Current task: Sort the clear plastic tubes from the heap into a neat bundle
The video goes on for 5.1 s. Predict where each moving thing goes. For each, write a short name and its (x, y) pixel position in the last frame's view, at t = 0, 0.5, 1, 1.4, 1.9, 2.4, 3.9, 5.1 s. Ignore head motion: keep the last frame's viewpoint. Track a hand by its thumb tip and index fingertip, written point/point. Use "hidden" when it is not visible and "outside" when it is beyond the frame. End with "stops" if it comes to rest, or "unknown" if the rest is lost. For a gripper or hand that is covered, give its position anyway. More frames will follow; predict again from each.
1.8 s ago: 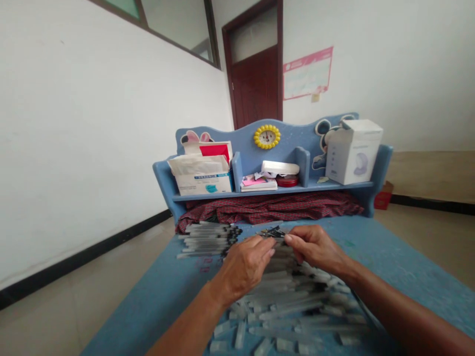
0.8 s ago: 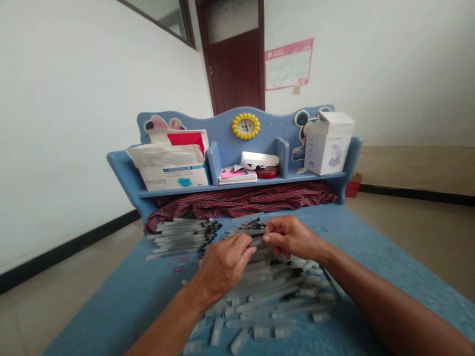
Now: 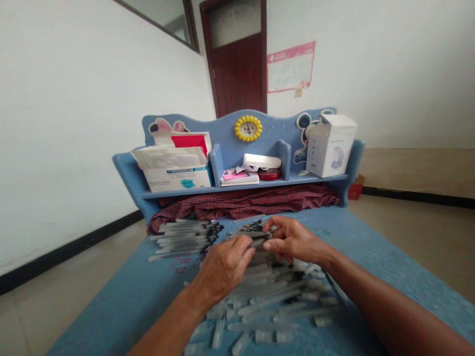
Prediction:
clear pen tube with black grip: (254, 241) (255, 241) (253, 242) (251, 240) (250, 243) (251, 243) (227, 245) (190, 188)
left hand: (251, 250)/(251, 253) (252, 250)/(251, 253) (251, 249)/(250, 253) (247, 247)/(248, 250) (249, 247)/(249, 250) (249, 250)/(249, 252) (234, 229)/(235, 229) (189, 162)/(195, 172)
right hand: (262, 245)/(266, 238) (262, 237)/(271, 248) (261, 241)/(266, 247) (263, 239)/(266, 238) (277, 223)/(280, 228) (281, 222)/(284, 229) (289, 220)/(297, 229) (263, 267)/(277, 283)

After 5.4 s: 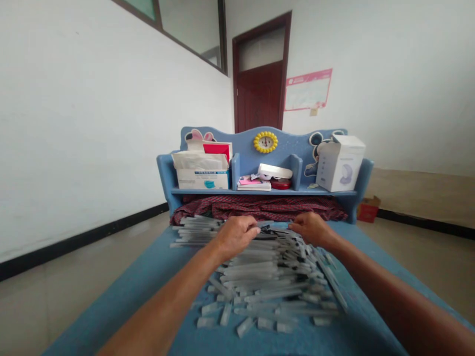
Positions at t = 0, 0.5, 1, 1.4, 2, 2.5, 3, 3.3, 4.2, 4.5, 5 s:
clear pen tube with black grip: (258, 229) (256, 240) hidden hidden hidden hidden hidden hidden hidden hidden hidden
clear pen tube with black grip: hidden hidden hidden hidden (260, 243) (264, 245) (263, 242) (263, 242) (262, 241) (262, 242) (258, 234)
left hand: (259, 232)/(258, 237) (254, 249)/(255, 249) (196, 249)/(202, 251) (202, 252)/(202, 256) (255, 250)/(265, 245) (257, 252)/(264, 248) (257, 251)/(264, 249) (257, 250)/(263, 247) (256, 250)/(264, 247) (257, 251)/(264, 248) (255, 245)/(261, 240)
right hand: (291, 225)/(296, 234) (287, 227)/(294, 238) (288, 230)/(292, 242) (287, 231)/(291, 242) (272, 241)/(283, 258) (269, 247)/(274, 254) (270, 246)/(274, 249) (269, 244)/(276, 252) (269, 243)/(276, 253) (271, 251)/(272, 249) (286, 232)/(288, 237)

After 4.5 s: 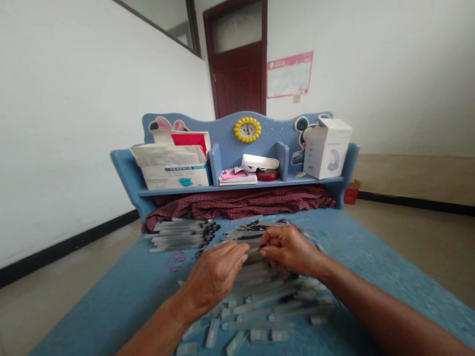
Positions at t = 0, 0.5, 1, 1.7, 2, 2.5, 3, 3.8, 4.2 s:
clear pen tube with black grip: (250, 245) (244, 237) (244, 238) (217, 240) (179, 236) (174, 246) (214, 240) (257, 233) hidden
left hand: (244, 257)/(252, 252) (241, 251)/(248, 244) (242, 250)/(249, 247) (216, 229)/(215, 224) (180, 216)/(180, 212) (172, 209)/(166, 213) unknown
right hand: (261, 253)/(262, 251) (276, 230)/(278, 234) (280, 225)/(287, 236) (221, 278)/(233, 277) (178, 265)/(189, 275) (170, 277)/(177, 276) (263, 264)/(270, 272) (286, 233)/(284, 233) (279, 214)/(283, 225)

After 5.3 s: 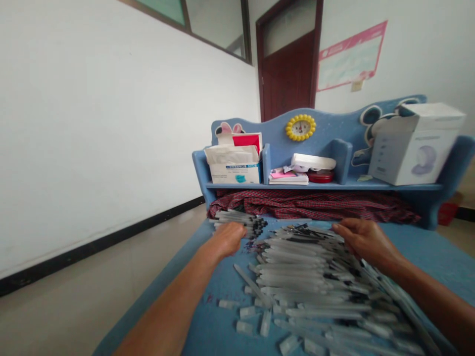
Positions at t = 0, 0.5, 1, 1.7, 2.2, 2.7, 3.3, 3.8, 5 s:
clear pen tube with black grip: hidden hidden (256, 223) (296, 246) (299, 249) (297, 248) (298, 250) (297, 249) (305, 250)
left hand: (235, 241)/(241, 245) (236, 239)/(240, 242) (257, 224)/(259, 226) (292, 256)/(296, 255) (294, 257)/(297, 257) (293, 255)/(296, 256) (294, 260)/(295, 261) (294, 261)/(293, 264) (296, 255)/(299, 261)
right hand: (333, 227)/(342, 243) (330, 230)/(341, 247) (326, 228)/(336, 245) (310, 249)/(318, 264) (313, 254)/(316, 254) (310, 255)/(311, 248) (310, 250)/(320, 266) (309, 254)/(316, 260) (318, 249)/(322, 250)

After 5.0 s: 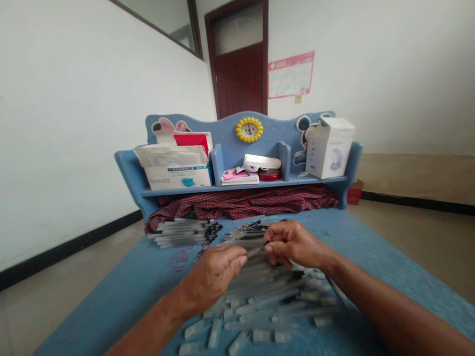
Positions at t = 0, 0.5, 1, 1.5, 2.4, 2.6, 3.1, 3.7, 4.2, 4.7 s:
clear pen tube with black grip: (252, 252) (247, 250) (247, 251) (252, 255) (236, 240) (215, 245) (211, 212) (184, 200) (246, 239) hidden
left hand: (244, 259)/(248, 264) (244, 257)/(247, 263) (243, 259)/(247, 263) (248, 262)/(252, 263) (233, 247)/(234, 248) (221, 228)/(223, 230) (210, 199)/(214, 199) (186, 173)/(186, 177) (247, 237)/(245, 238) (232, 232)/(234, 235)
right hand: (263, 248)/(268, 248) (283, 231)/(282, 234) (283, 226)/(287, 236) (263, 251)/(268, 259) (278, 221)/(283, 233) (259, 252)/(264, 259) (210, 245)/(218, 253) (230, 277)/(236, 293) (312, 272)/(314, 271) (299, 258)/(306, 264)

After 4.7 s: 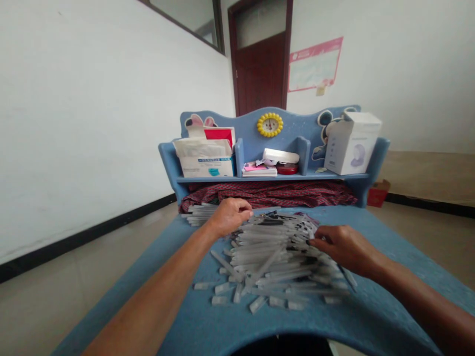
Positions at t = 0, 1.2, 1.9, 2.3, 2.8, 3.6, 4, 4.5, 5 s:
clear plastic tube: hidden hidden (211, 278) (221, 240) (225, 248) hidden hidden hidden hidden
left hand: (252, 215)/(253, 218) (240, 306)/(238, 308) (213, 282)/(213, 290) (207, 256)/(208, 260) (217, 259)/(215, 266) (214, 225)/(212, 220) (211, 225)/(212, 226) (259, 228)/(264, 228) (258, 234)/(257, 238)
right hand: (312, 243)/(317, 249) (280, 320)/(274, 288) (293, 322)/(286, 288) (294, 318)/(285, 288) (294, 314)/(285, 288) (292, 304)/(284, 276) (283, 240)/(279, 233) (279, 214)/(287, 230) (272, 225)/(281, 237)

